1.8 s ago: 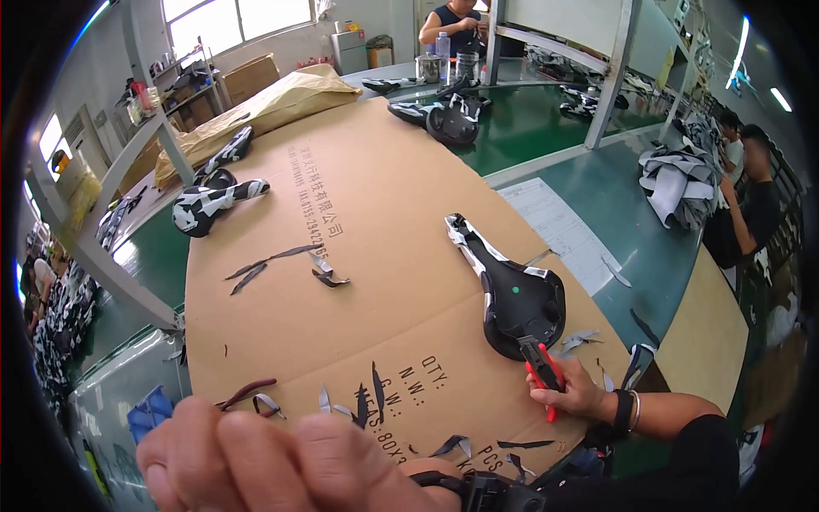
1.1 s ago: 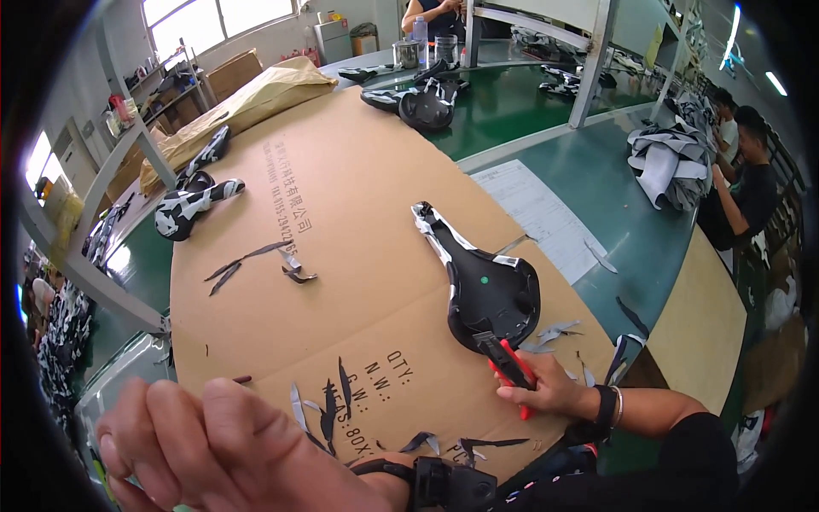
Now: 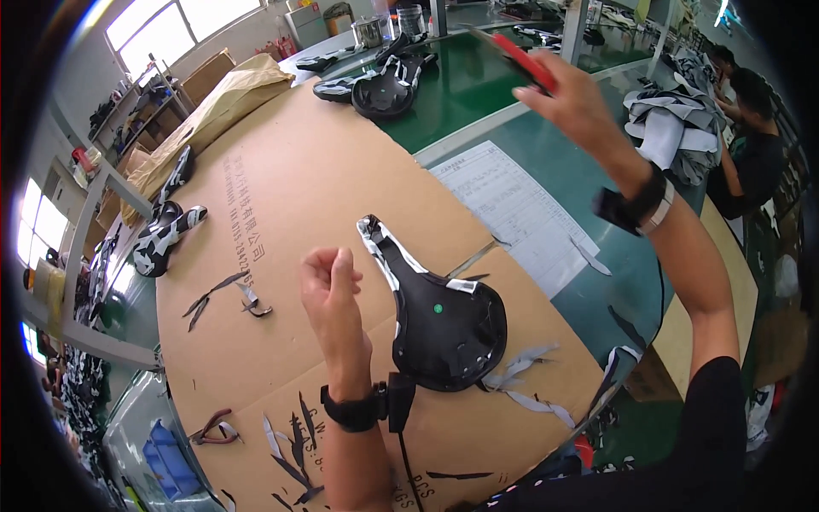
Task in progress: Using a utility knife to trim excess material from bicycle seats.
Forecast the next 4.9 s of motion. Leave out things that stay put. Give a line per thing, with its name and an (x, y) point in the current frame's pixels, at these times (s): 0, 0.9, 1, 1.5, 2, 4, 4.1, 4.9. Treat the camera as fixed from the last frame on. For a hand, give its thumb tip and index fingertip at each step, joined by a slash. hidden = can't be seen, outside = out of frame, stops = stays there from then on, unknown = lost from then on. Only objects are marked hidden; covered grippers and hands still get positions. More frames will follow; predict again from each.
red utility knife: (522, 61) (415, 102) (408, 103) (404, 98) (416, 155) (502, 416) (502, 417) (499, 423)
black and white bicycle seat: (386, 90) (386, 90) (386, 90) (386, 95) (389, 165) (374, 181) stops
left hand: (339, 248)/(337, 249) (385, 281)/(388, 277) (376, 279)/(381, 277) (365, 277)/(369, 275) (359, 264)/(364, 268) (461, 486)/(461, 477) (459, 485)/(457, 477) (404, 501)/(390, 488)
right hand: (520, 91)/(525, 68) (398, 105)/(405, 96) (393, 106)/(399, 94) (391, 106)/(399, 94) (410, 183)/(403, 171) (492, 447)/(493, 422) stops

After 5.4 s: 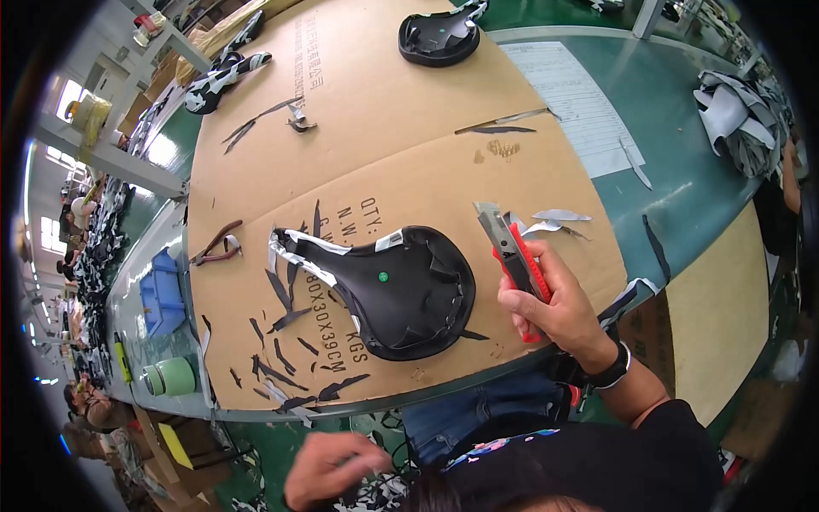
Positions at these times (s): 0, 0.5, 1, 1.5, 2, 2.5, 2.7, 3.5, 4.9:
red utility knife: (514, 260) (517, 279) (498, 268) (502, 296) (483, 268) (520, 233) (489, 254) (527, 289) (516, 291)
black and white bicycle seat: (386, 283) (406, 306) (416, 311) (420, 312) (394, 325) (423, 339) (429, 333) (443, 337) (448, 334)
left hand: (376, 441)/(380, 435) (447, 302)/(407, 260) (455, 319)/(413, 272) (456, 320)/(418, 270) (458, 330)/(413, 288) (441, 313)/(388, 289) (463, 304)/(446, 278) (465, 292)/(448, 277) (462, 276)/(453, 277)
right hand: (509, 284)/(506, 257) (526, 303)/(513, 253) (522, 278)/(470, 268) (526, 327)/(489, 284) (474, 309)/(483, 240) (502, 273)/(508, 233) (479, 297)/(481, 246) (534, 314)/(513, 271) (535, 318)/(505, 273)

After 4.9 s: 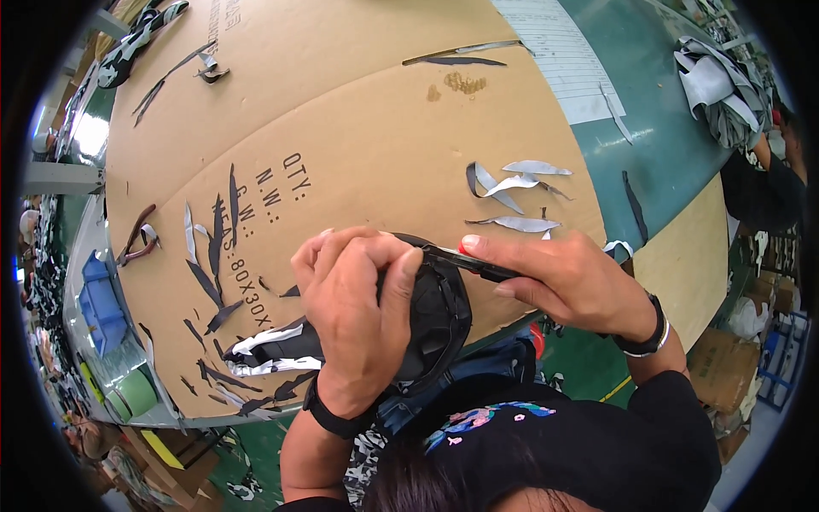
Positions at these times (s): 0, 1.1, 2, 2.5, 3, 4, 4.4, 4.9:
red utility knife: (484, 265) (464, 325) (439, 304) (582, 151) (552, 166) outside outside (487, 187)
black and white bicycle seat: (403, 323) (344, 332) (371, 322) (334, 179) (60, 123) (72, 115) stops
black and white bicycle seat: outside outside outside outside outside outside outside (441, 287)
left hand: (415, 254)/(403, 256) (352, 344)/(333, 322) (404, 394)/(367, 387) (274, 175)/(304, 163) unknown
right hand: (507, 295)/(470, 245) (481, 355)/(466, 305) (454, 332)/(463, 278) (566, 185)/(573, 150) (539, 191)/(545, 158) outside outside (491, 242)/(483, 211)

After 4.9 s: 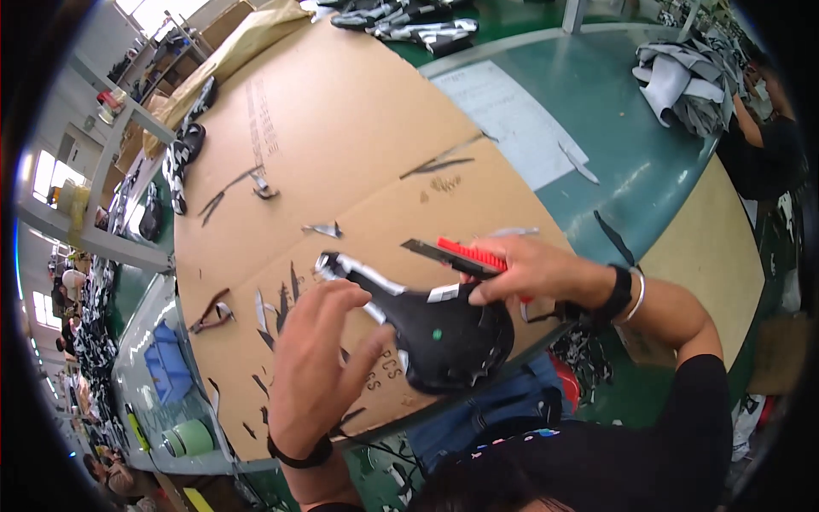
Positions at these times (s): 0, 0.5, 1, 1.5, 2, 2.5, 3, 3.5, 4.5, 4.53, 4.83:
red utility knife: (466, 259) (524, 348) (528, 361) (466, 345) (476, 312) (504, 345) (511, 352) (478, 367) (588, 191) (569, 197) (565, 219)
black and white bicycle seat: (435, 330) (441, 367) (442, 367) (436, 386) (433, 365) (437, 364) (413, 368) (395, 387) (350, 367) (339, 352) (236, 232)
black trimmed strip: hidden hidden hidden hidden hidden hidden (416, 332) (456, 273) (534, 143) (531, 131) (511, 178)
left hand: (385, 337)/(357, 295) (483, 382)/(450, 330) (482, 378)/(451, 330) (480, 382)/(443, 349) (456, 351)/(449, 325) (456, 349)/(454, 340) (398, 332)/(370, 302) (389, 376)/(373, 355) (355, 393)/(349, 369) (337, 382)/(335, 358) (196, 232)/(215, 231)
right hand: (474, 297)/(468, 277) (541, 363)/(528, 324) (545, 388)/(525, 355) (492, 362)/(475, 320) (482, 350)/(472, 303) (531, 373)/(505, 333) (521, 378)/(511, 335) (490, 396)/(478, 346) (542, 219)/(546, 185) (548, 213)/(549, 183) (564, 252)/(565, 213)

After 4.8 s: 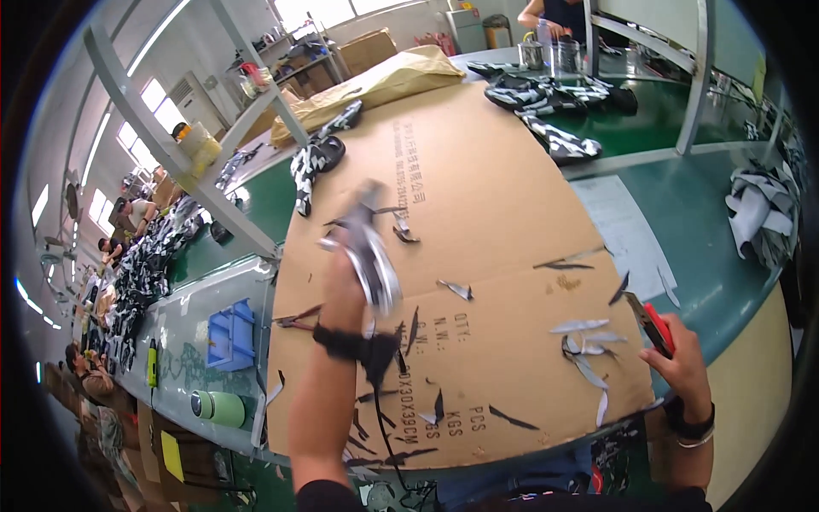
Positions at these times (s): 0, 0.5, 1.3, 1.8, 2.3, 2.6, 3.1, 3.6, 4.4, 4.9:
red utility knife: (653, 328) (612, 166) (546, 408) (595, 394) (588, 394) (577, 424) (568, 358) (587, 370) (579, 440) (547, 414)
black and white bicycle seat: (367, 247) (417, 139) stops
black and white bicycle seat: (563, 143) (563, 143) (530, 332) (511, 406) (506, 408) (510, 406) (499, 420) (506, 415) (507, 414) (467, 411)
long black and gray trimmed strip: hidden hidden hidden hidden hidden hidden hidden hidden (495, 376) (445, 397)
left hand: (353, 234)/(371, 242) (461, 306)/(467, 309) (434, 287)/(454, 295) (487, 410)/(456, 364) (544, 415)/(525, 371) (545, 416)/(525, 371) (534, 413)/(505, 383) (532, 386)/(532, 379) (479, 354)/(488, 354) (473, 394)/(463, 378)
right hand: (644, 354)/(654, 323) (600, 167)/(602, 162) (571, 396)/(564, 386) (592, 415)/(591, 382) (602, 410)/(570, 394) (575, 455)/(582, 415) (558, 385)/(567, 343) (588, 393)/(596, 345) (578, 462)/(584, 423) (549, 440)/(551, 401)

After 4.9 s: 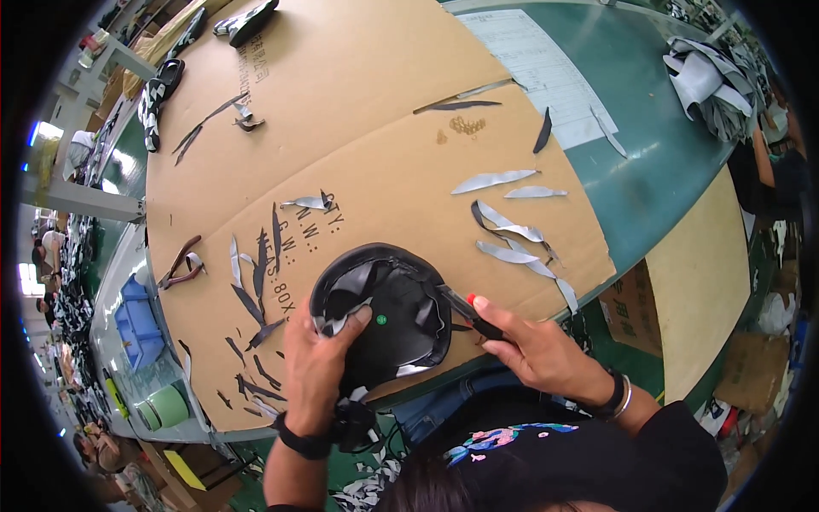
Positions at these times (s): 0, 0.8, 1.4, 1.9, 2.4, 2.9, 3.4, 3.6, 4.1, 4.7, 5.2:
red utility knife: (476, 316) (440, 291) (573, 199) (573, 26) outside outside outside (427, 70) (476, 262) (464, 301) (529, 247)
black and white bicycle seat: (380, 323) (401, 340) (331, 207) (225, 23) stops
black and white bicycle seat: hidden hidden hidden outside outside outside outside (363, 61) (349, 336) (348, 369) (359, 328)
long black and gray trimmed strip: (343, 317) (417, 382) (543, 134) (551, 159) stops
left hand: (368, 312)/(352, 290) (413, 380)/(369, 369) (311, 258)/(333, 253) (292, 134)/(312, 132) (275, 176)/(288, 172) (283, 182)/(295, 177) (309, 182)/(306, 175) (361, 175)/(297, 132) (256, 310)/(289, 295) (252, 363)/(272, 341) (268, 350)/(266, 335)
right hand: (489, 350)/(477, 298) (460, 320)/(449, 266) (583, 220)/(581, 184) (565, 54)/(561, 32) outside outside outside/(436, 2) (391, 68)/(372, 105) (444, 306)/(434, 276) (444, 335)/(435, 318) (526, 279)/(520, 233)

